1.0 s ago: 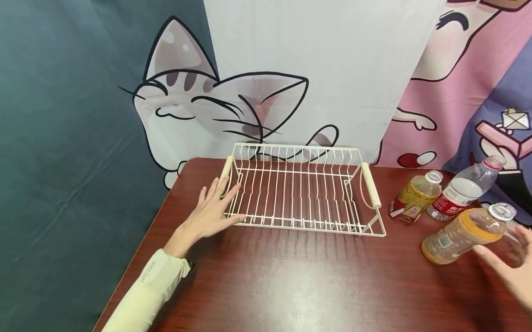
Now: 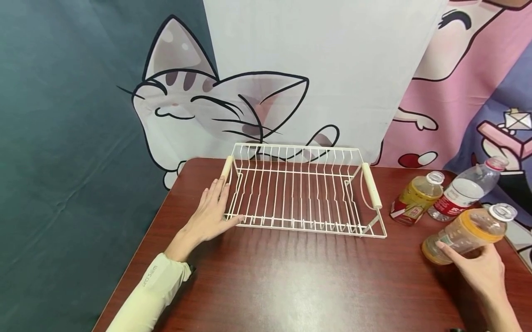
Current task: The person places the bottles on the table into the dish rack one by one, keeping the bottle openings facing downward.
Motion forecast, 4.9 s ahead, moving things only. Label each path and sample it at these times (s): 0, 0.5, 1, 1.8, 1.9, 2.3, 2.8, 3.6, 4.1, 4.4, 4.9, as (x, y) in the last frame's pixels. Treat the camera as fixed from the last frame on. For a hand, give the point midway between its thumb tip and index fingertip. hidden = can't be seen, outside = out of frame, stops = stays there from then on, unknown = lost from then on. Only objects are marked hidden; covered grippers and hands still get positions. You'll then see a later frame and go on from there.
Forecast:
clear bottle with orange label: (465, 235) (461, 219) (437, 192) (373, 176) (365, 176) (342, 182) (334, 191) (338, 181) (348, 185) (347, 184) (365, 169)
right hand: (457, 242) (455, 229) (436, 204) (383, 182) (376, 181) (357, 185) (346, 191) (381, 179) (352, 185) (349, 178) (365, 164)

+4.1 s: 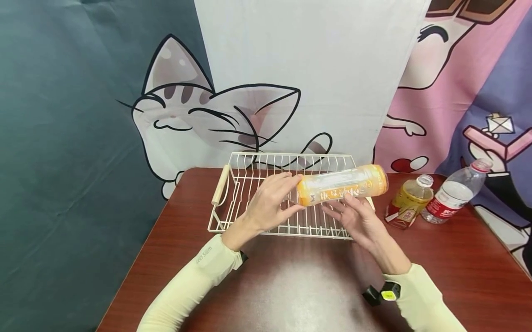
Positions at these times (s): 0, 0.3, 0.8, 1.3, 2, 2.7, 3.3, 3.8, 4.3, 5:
clear bottle with orange label: (336, 185) (336, 185) (351, 170) (341, 144) (287, 148) (268, 160) (265, 165) stops
left hand: (302, 193) (303, 195) (269, 193) (233, 200) (233, 203) stops
right hand: (342, 187) (340, 181) (354, 167) (342, 140) (289, 145) (270, 157) (267, 161) (266, 163) (266, 166) (307, 150)

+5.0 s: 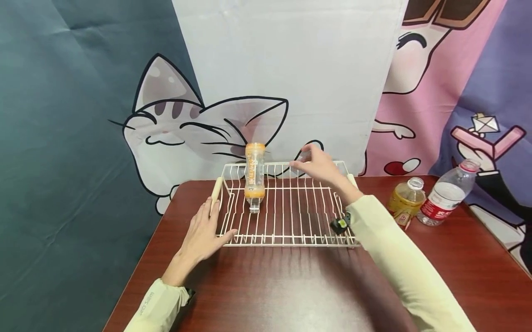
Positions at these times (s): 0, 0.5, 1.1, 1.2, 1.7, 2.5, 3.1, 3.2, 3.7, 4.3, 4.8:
bottle with yellow and red label: (406, 203) (406, 203) (406, 203) (406, 203) (403, 204) (404, 202) (404, 183) (403, 179) (374, 164) (329, 173) (312, 190)
right hand: (297, 157) (396, 146) (424, 194) (420, 197) (410, 205) (408, 202) (407, 185) (405, 182) (375, 167) (333, 176) (312, 191)

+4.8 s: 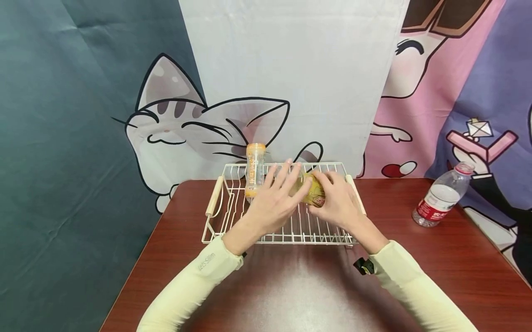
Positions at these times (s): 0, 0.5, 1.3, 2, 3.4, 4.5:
bottle with yellow and red label: (313, 189) (309, 196) (304, 179) (311, 180) (287, 176) (287, 181)
left hand: (300, 192) (299, 198) (294, 183) (300, 187) (214, 221) (214, 221)
right hand: (311, 190) (309, 196) (338, 181) (318, 173) (290, 164) (288, 171)

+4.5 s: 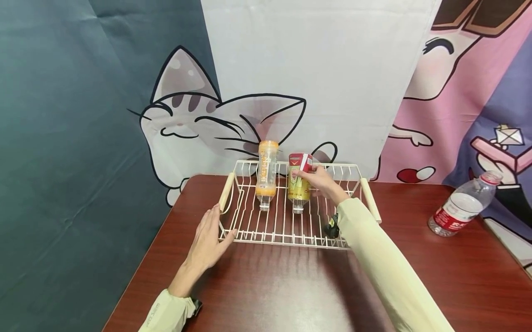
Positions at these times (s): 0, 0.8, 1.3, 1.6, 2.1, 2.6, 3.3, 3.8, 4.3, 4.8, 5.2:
clear water bottle with red and white label: (463, 206) (463, 206) (463, 206) (463, 206) (467, 205) (466, 200) (458, 170) (438, 163) (396, 166) (358, 173) (333, 184)
right hand: (301, 171) (421, 138) (519, 179) (487, 204) (465, 207) (468, 201) (457, 173) (434, 165) (394, 168) (357, 178) (335, 187)

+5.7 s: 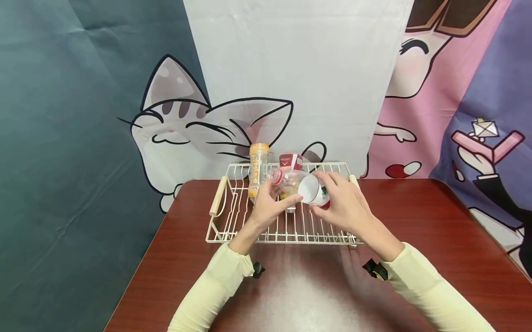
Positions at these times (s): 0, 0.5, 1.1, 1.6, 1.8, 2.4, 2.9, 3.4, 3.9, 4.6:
clear water bottle with red and white label: (307, 187) (305, 187) (296, 177) (304, 179) (308, 182) (315, 183) (337, 177) (352, 153) (330, 166) (322, 172)
left hand: (295, 184) (294, 182) (274, 174) (280, 176) (285, 180) (291, 188) (269, 199) (226, 198) (225, 211) (225, 214)
right hand: (313, 190) (311, 190) (343, 189) (322, 187) (321, 180) (328, 177) (349, 171) (358, 143) (331, 153) (321, 160)

